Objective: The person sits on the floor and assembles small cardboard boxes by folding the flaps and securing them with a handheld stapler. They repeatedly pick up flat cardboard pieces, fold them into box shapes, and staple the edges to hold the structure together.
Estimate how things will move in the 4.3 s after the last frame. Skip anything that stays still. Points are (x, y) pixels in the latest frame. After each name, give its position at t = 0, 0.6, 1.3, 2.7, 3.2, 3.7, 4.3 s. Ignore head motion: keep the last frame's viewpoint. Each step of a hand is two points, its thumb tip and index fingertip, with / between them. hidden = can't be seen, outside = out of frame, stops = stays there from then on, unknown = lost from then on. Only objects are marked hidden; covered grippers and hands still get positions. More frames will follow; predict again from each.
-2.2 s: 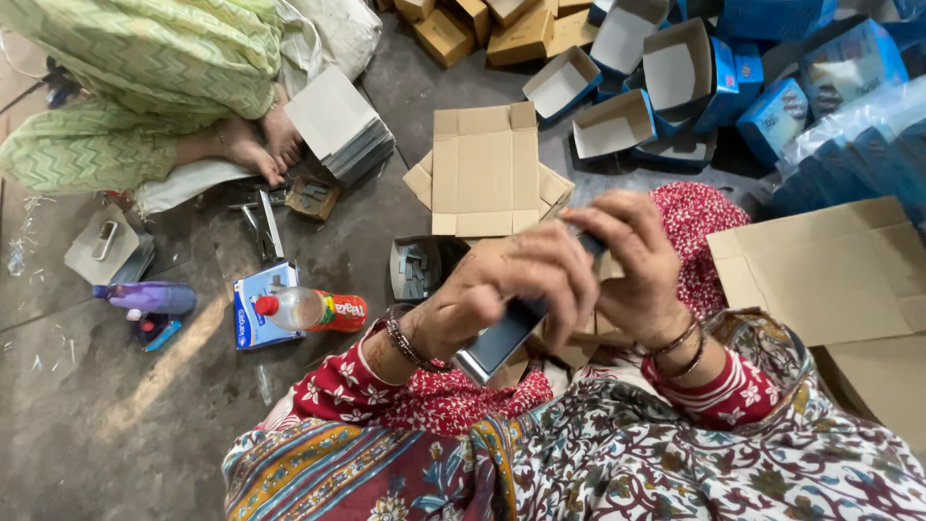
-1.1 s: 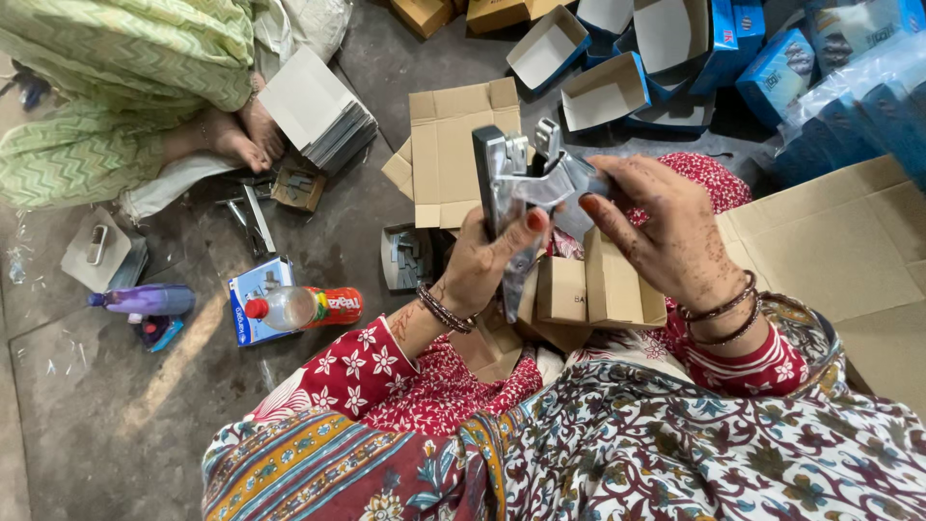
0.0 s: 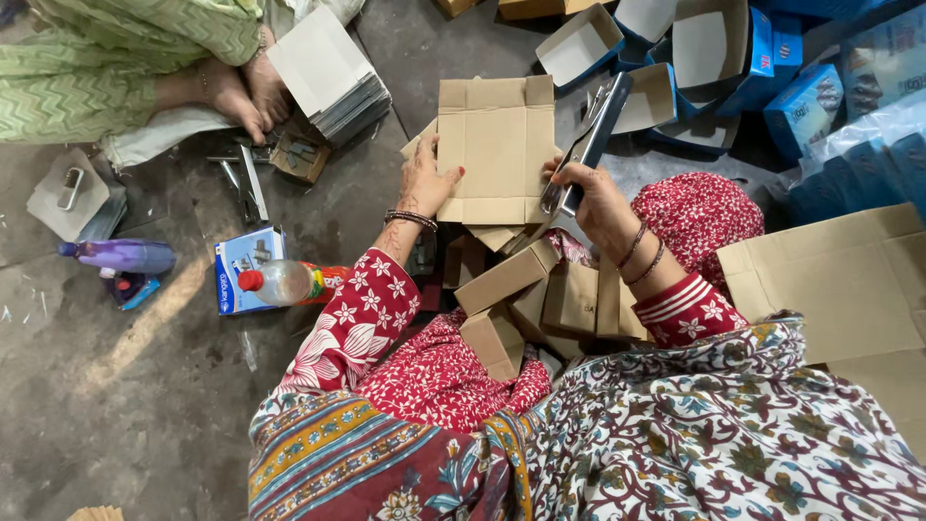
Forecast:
black and chrome plier stapler: (586, 145) (513, 176) hidden (603, 172) (561, 184) (540, 190) (679, 193)
brown cardboard box blank: (495, 151) (450, 62) (673, 248) (658, 276) (624, 266) (538, 242) (589, 243)
left hand: (459, 172)/(435, 141) (383, 79)/(357, 31) (552, 200)/(558, 152) (573, 209)/(576, 163) (544, 250)/(569, 156) (476, 244)/(495, 148) (508, 309)/(536, 202)
right hand: (559, 172)/(554, 156) (527, 210)/(530, 154) (692, 189)/(718, 149) (589, 217)/(613, 198) (569, 213)/(569, 182) (537, 232)/(548, 169) (712, 282)/(629, 229)

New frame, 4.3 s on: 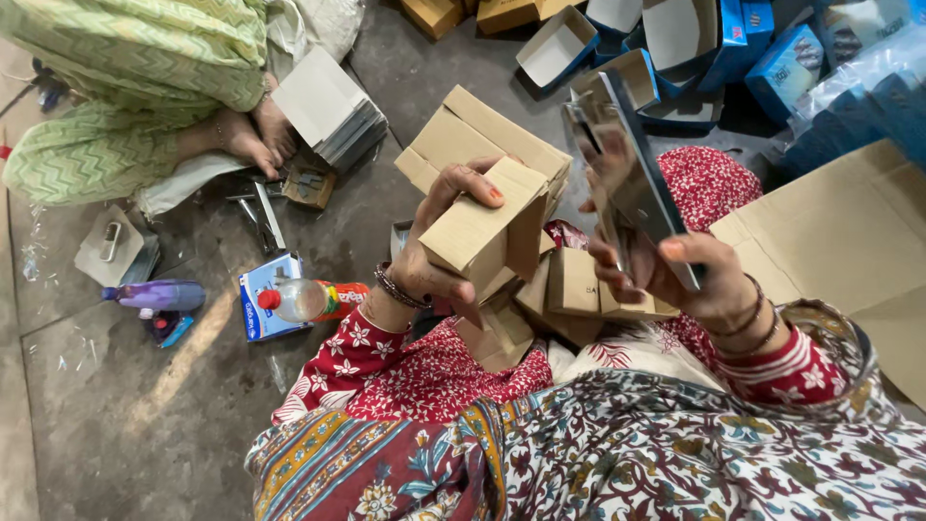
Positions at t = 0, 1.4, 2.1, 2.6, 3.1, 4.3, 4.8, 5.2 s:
black and chrome plier stapler: (629, 174) (591, 272) (589, 322) (578, 323) (517, 180) (527, 163) stops
brown cardboard box blank: (489, 224) (536, 246) (525, 249) (529, 252) (452, 162) (558, 246) (535, 247) (532, 268)
left hand: (469, 302)/(487, 202) (544, 313)/(555, 233) (531, 318)/(549, 231) (534, 326)/(554, 228) (503, 194)/(416, 111) (532, 212)/(551, 194) (501, 210)/(509, 158) (534, 206)/(542, 165)
right hand: (671, 253)/(594, 216) (578, 342)/(571, 329) (620, 396)/(589, 341) (571, 390)/(574, 382) (529, 221)/(542, 161) (622, 183)/(579, 165) (557, 237)/(568, 179) (563, 214)/(560, 191)

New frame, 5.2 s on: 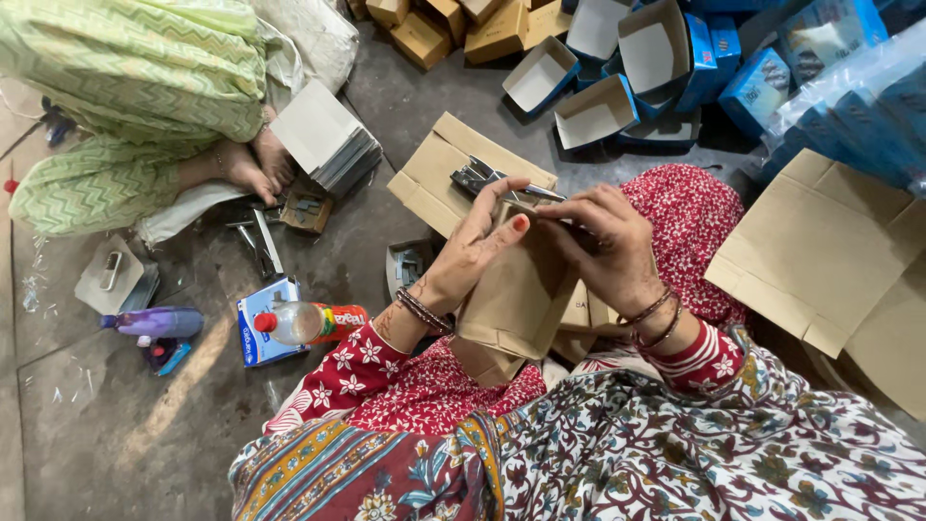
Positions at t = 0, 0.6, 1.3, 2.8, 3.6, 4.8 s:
black and chrome plier stapler: (499, 181) (499, 181) (547, 182) (589, 285) (612, 278) (456, 182)
brown cardboard box blank: (521, 282) (465, 238) (459, 235) (518, 253) (489, 256) (539, 333)
brown cardboard box blank: (456, 174) (456, 174) (456, 174) (456, 174) (456, 174) (443, 188)
left hand: (522, 222)/(528, 182) (435, 212)/(460, 161) (452, 228)/(449, 164) (533, 315)/(539, 235) (521, 266)/(516, 206) (479, 245)/(437, 214)
right hand: (550, 228)/(546, 207) (535, 148)/(525, 130) (565, 180)/(531, 193) (592, 365)/(560, 327) (621, 350)/(574, 296) (496, 213)/(495, 185)

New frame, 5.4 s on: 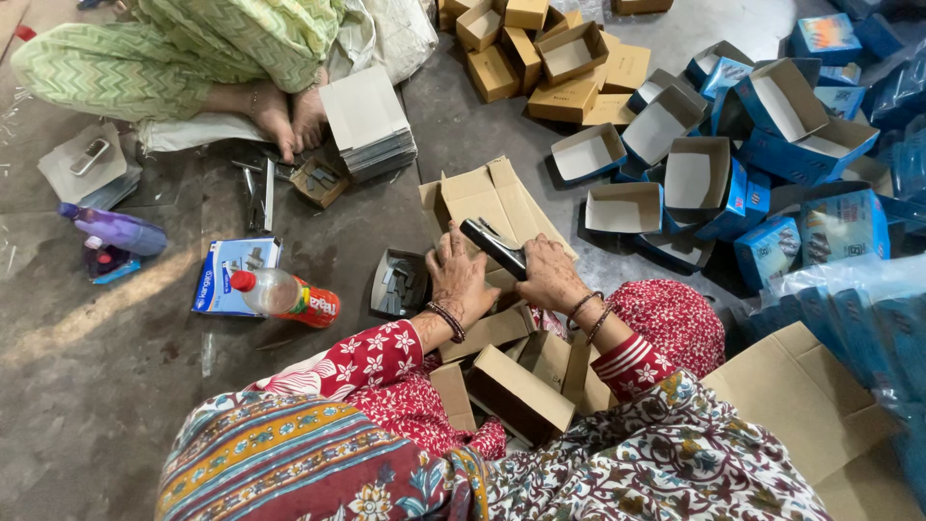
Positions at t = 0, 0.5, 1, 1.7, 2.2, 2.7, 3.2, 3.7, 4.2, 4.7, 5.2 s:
black and chrome plier stapler: (495, 247) (516, 233) hidden hidden (573, 214) (573, 214) (550, 242) (654, 317) (617, 345) (591, 351) (580, 386)
brown cardboard box blank: (492, 217) (493, 225) (498, 167) (566, 268) (551, 301) (546, 296) (525, 278) (537, 268) (566, 293) (556, 301) (557, 303)
left hand: (496, 292)/(481, 256) (476, 254)/(476, 242) (462, 199)/(468, 188) (512, 233)/(515, 195) (528, 233)/(533, 213) (539, 259)/(570, 221) (509, 250)/(518, 212) (526, 305)/(538, 248) (556, 349)/(572, 289) stops
right hand: (520, 283)/(528, 253) (530, 273)/(538, 247) (557, 242)/(567, 225) (629, 245)/(651, 203) (561, 266)/(589, 225) (565, 253)/(574, 242) (550, 284)/(575, 236) (667, 390)/(594, 331) (622, 417)/(576, 376) (577, 414)/(563, 403) (594, 475)/(552, 408)

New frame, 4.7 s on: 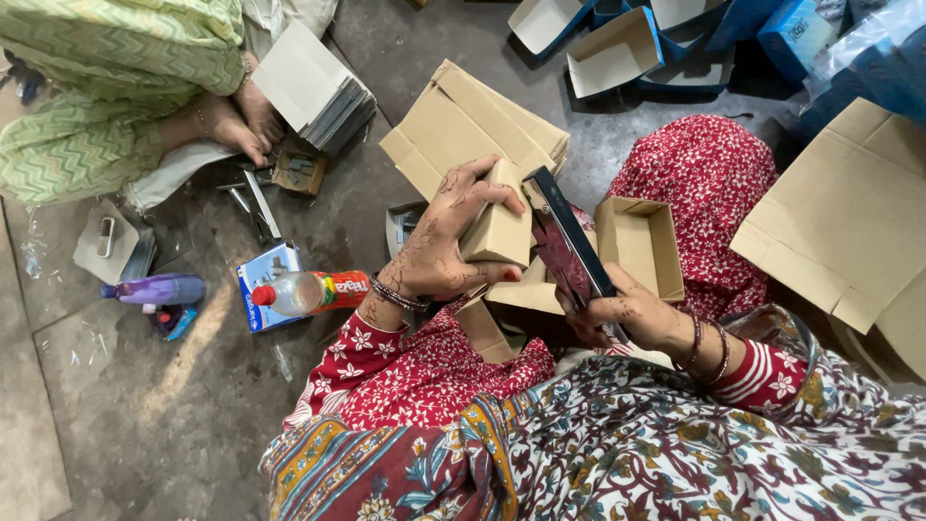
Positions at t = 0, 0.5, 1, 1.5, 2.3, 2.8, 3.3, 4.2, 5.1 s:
black and chrome plier stapler: (569, 249) (574, 287) (572, 294) (491, 145) (471, 129) (471, 129) (471, 129) (546, 140) (575, 234)
brown cardboard box blank: (496, 220) (486, 225) (470, 229) (337, 167) (469, 282) (442, 268) (444, 260) (443, 211) (500, 208)
left hand: (520, 282)/(516, 206) (511, 280)/(514, 204) (512, 282)/(517, 210) (426, 158)/(321, 117) (504, 223)/(517, 156) (479, 200)/(487, 165) (454, 199)/(488, 144) (464, 227)/(447, 158) (524, 275)/(510, 196)
right hand: (581, 316)/(567, 308) (619, 367)/(561, 316) (572, 364)/(572, 355) (516, 184)/(513, 120) (587, 172)/(557, 164) (522, 192)/(527, 155) (491, 176)/(503, 161) (575, 167)/(550, 170) (609, 300)/(566, 283)

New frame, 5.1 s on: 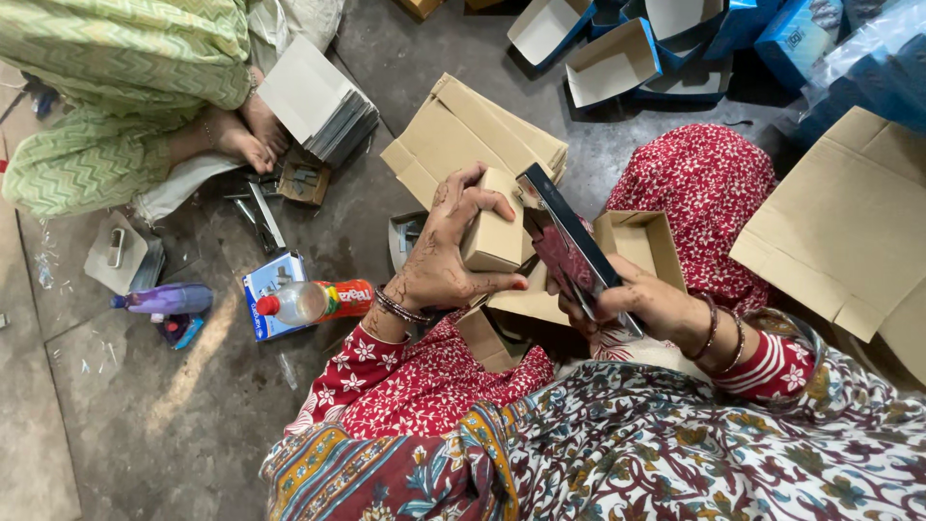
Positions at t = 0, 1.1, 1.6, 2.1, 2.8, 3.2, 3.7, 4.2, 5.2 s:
black and chrome plier stapler: (572, 246) (598, 255) (488, 112) (455, 129) (454, 127) (508, 63) hidden hidden hidden
brown cardboard box blank: (495, 224) (446, 278) (386, 295) (386, 295) (386, 295) (386, 295) (386, 295) (386, 295) (633, 193)
brown cardboard box blank: (466, 140) (466, 140) (466, 140) (440, 153) (448, 156) (452, 133) (526, 134) (409, 112) (395, 175)
left hand: (522, 288)/(507, 212) (510, 255)/(503, 205) (435, 197)/(396, 172) (449, 217)/(413, 183) (429, 191)/(397, 171) (410, 184)/(411, 175) (428, 156)/(414, 96) (344, 150)/(271, 126) (316, 167)/(231, 159)
right hand: (607, 310)/(564, 294) (619, 310)/(576, 273) (500, 153)/(483, 138) (470, 168)/(470, 163) (474, 169)/(479, 160) (520, 107)/(499, 94) (501, 125)/(484, 116) (493, 124)/(482, 115) (682, 150)/(669, 142)

